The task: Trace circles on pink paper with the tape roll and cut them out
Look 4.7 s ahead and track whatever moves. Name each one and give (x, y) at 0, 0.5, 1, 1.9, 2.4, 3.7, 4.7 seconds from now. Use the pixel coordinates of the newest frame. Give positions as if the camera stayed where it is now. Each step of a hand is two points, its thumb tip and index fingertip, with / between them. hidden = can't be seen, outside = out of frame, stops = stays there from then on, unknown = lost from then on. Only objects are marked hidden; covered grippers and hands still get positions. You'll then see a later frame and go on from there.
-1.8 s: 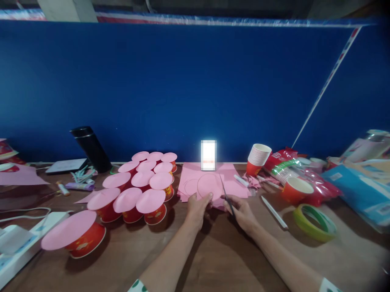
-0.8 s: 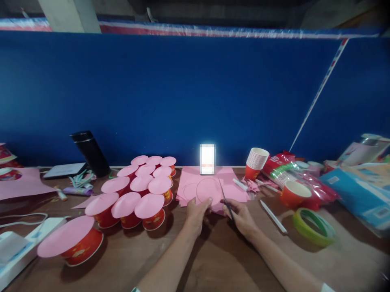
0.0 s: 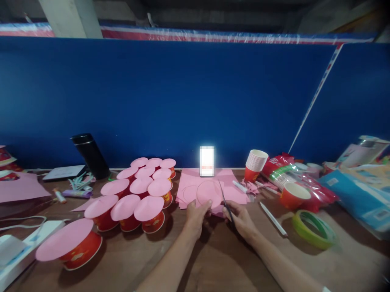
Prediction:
left hand: (212, 199)/(208, 202) (211, 199)/(206, 201) (210, 198)/(200, 197) (210, 199)/(196, 197) (209, 196)/(204, 199) stops

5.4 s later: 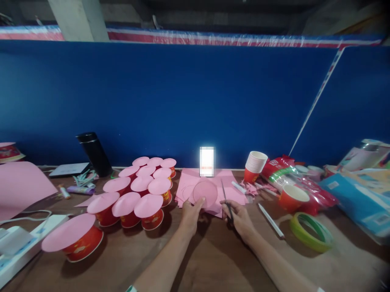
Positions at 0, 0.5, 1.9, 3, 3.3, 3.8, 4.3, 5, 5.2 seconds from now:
left hand: (206, 197)/(202, 199) (207, 198)/(204, 201) (210, 200)/(207, 203) (206, 199)/(202, 200) (206, 199)/(203, 200) (206, 199)/(202, 203) (207, 199)/(202, 206) stops

